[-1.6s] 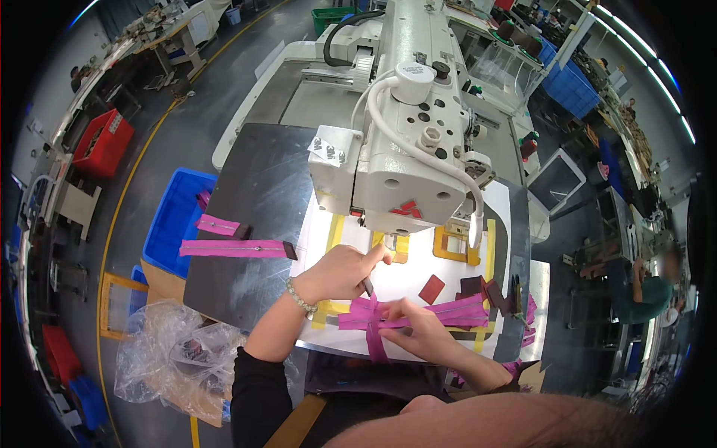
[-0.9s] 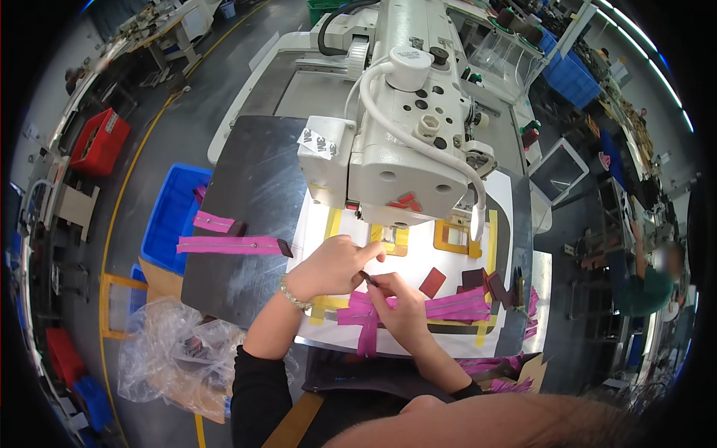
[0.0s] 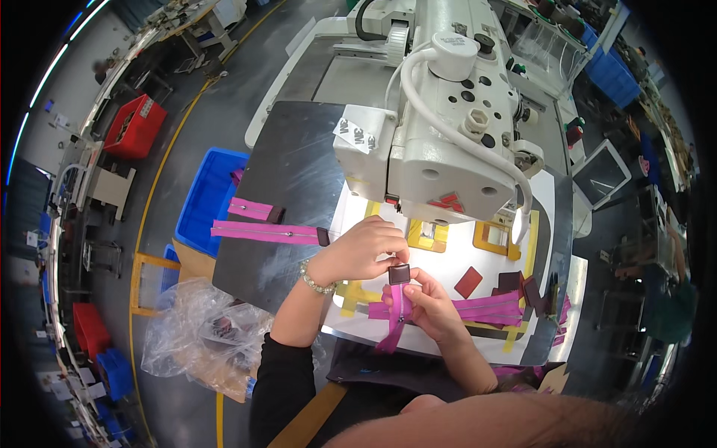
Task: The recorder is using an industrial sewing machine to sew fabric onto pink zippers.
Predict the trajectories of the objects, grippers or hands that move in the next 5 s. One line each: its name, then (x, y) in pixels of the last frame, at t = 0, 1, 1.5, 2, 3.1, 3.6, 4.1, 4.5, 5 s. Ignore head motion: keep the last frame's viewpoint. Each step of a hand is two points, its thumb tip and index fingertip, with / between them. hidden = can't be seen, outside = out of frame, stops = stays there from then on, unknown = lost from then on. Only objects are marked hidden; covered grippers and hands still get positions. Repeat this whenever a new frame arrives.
pink zipper with dark end tab: (397, 319) (345, 306) (354, 303) (307, 280) (281, 245) stops
small red-brown leather tab: (468, 282) (468, 282) (467, 281) (469, 280) (453, 280) (442, 261) (436, 256) (437, 252) (437, 250)
left hand: (396, 264)/(396, 261) (352, 245)/(376, 245) (343, 242)/(360, 249) (314, 265)/(313, 250) (438, 293)/(448, 287) (437, 275)/(433, 268) (434, 265)/(426, 260) (430, 255)/(428, 253) (433, 256)/(426, 253)
right hand: (406, 285)/(400, 277) (415, 344)/(410, 322) (463, 290)/(480, 274) (459, 295)/(478, 274) (450, 281)/(453, 275) (448, 262)/(444, 257) (438, 267)/(434, 252) stops

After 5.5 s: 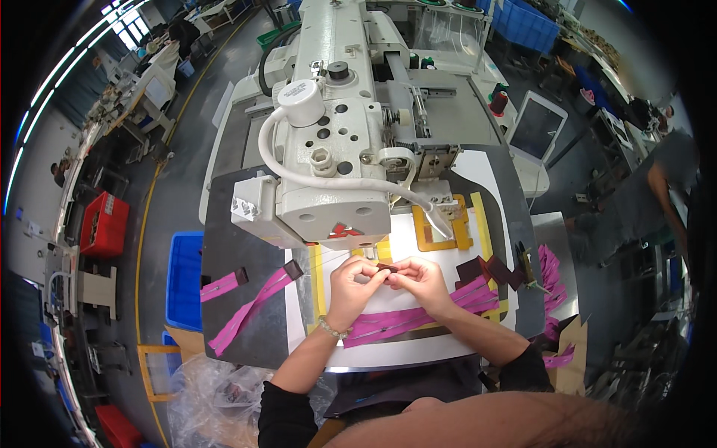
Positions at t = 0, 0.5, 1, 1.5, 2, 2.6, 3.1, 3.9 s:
small red-brown leather tab: (387, 268) (385, 272) (385, 272) (387, 274) (387, 284) stops
left hand: (386, 274)/(378, 274) (380, 274)/(370, 280) (383, 275)/(371, 281) (384, 276)/(369, 284) (384, 286)/(371, 291) (388, 293)/(388, 293) (385, 283)/(387, 287) (385, 286)/(384, 288)
right hand: (391, 277)/(389, 270) (392, 277)/(388, 272) (392, 276)/(387, 271) (393, 278)/(389, 275) (392, 286)/(389, 282) (391, 287)/(394, 291) stops

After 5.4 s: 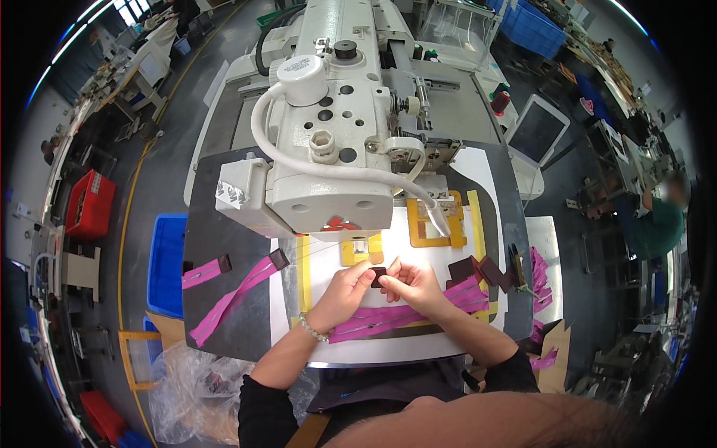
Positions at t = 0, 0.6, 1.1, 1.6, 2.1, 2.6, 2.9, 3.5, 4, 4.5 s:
small red-brown leather tab: (378, 274) (373, 276) (360, 243) stops
plain pink zipper: (403, 316) (403, 316) (403, 316) (403, 316) (403, 316) (403, 316) (403, 316) (398, 313) (396, 318) (427, 252)
left hand: (374, 273)/(375, 279) (371, 270)/(363, 279) (361, 267)/(356, 254) (365, 271)/(355, 242) (363, 268)/(358, 240) (358, 272)/(354, 247) (356, 275)/(353, 254) (353, 273)/(351, 256) (354, 273)/(352, 255) (348, 267)/(352, 254)
right hand: (381, 280)/(385, 280) (378, 275)/(382, 279) (362, 238)/(369, 247) (364, 241)/(371, 249) (384, 254)/(382, 248) (387, 263)/(373, 250) (385, 264)/(371, 250) (391, 334)/(386, 316) (391, 327)/(392, 318) (421, 243)/(423, 243)

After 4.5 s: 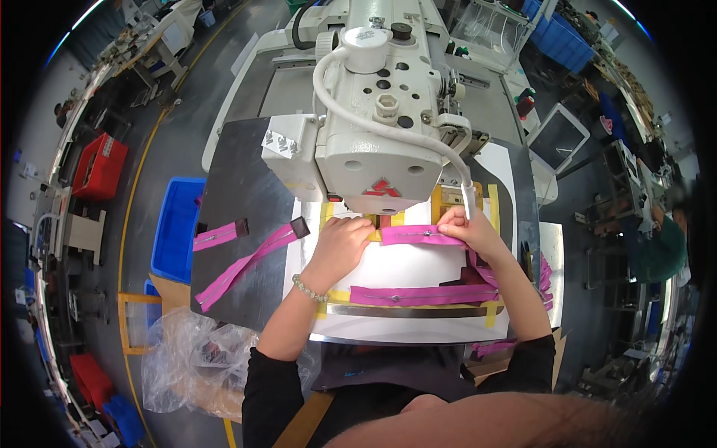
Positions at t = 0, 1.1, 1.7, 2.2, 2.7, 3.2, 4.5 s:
plain pink zipper: (450, 235) (441, 225) (439, 224) (446, 228) (453, 228) (454, 228) (468, 240)
left hand: (367, 244)/(372, 232) (365, 246)/(368, 233) (385, 253)/(388, 244) (387, 263)/(393, 246) stops
right hand: (440, 229)/(442, 229) (409, 188)/(410, 179) (413, 241)/(408, 225) (425, 244)/(414, 229) (423, 246)/(413, 231) stops

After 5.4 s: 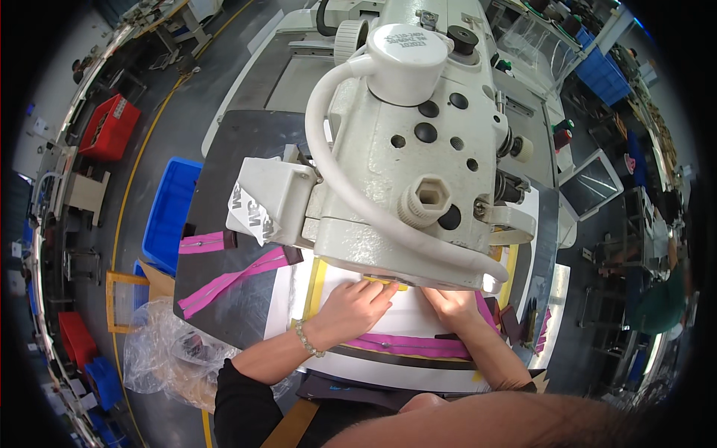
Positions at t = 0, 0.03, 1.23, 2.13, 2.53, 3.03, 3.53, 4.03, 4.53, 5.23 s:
small red-brown leather tab: hidden hidden hidden hidden hidden hidden hidden hidden (374, 266) (393, 266)
plain pink zipper: (481, 301) (481, 301) (484, 312) (488, 314) (486, 312) (490, 317) (491, 319) (484, 309) (469, 286) (465, 278)
left hand: (388, 304)/(394, 286) (387, 304)/(394, 286) (359, 308)/(367, 288) (382, 298)/(383, 295) (385, 300)/(388, 292) (379, 304)/(382, 302) (381, 302)/(387, 295) (380, 300)/(393, 285) (372, 287)/(381, 272) (376, 283)/(386, 265)

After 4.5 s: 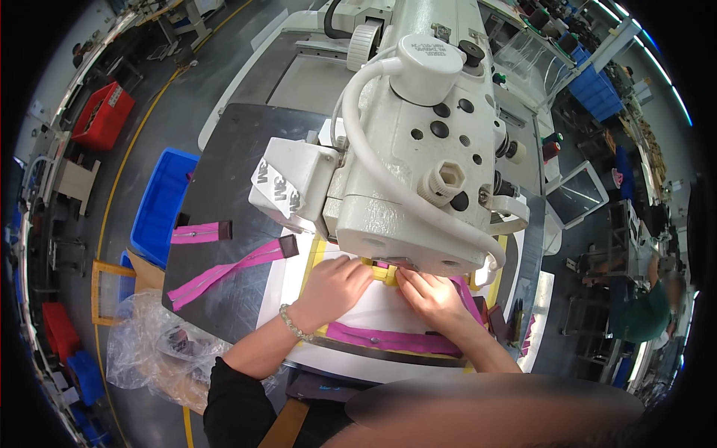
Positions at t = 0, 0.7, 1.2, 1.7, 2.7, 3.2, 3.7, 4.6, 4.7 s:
small red-brown leather tab: (369, 262) (386, 262) (391, 264) hidden hidden hidden hidden (372, 251) (372, 251)
plain pink zipper: (459, 284) (455, 277) (456, 279) (455, 276) (455, 275) stops
left hand: (364, 283)/(374, 269) (368, 279)/(378, 263) (368, 280)/(379, 262) (376, 280)/(386, 261) (370, 276)/(378, 259) (364, 273)/(372, 252) (360, 269)/(373, 251) (351, 265)/(364, 245) (351, 264)/(362, 242)
right hand: (409, 291)/(403, 277) (407, 286)/(404, 274) (407, 287)/(403, 274) (387, 288)/(392, 264) (385, 283)/(389, 263) (386, 282)/(389, 260) (384, 282)/(388, 260) (384, 284)/(385, 265) (383, 283)/(385, 268)

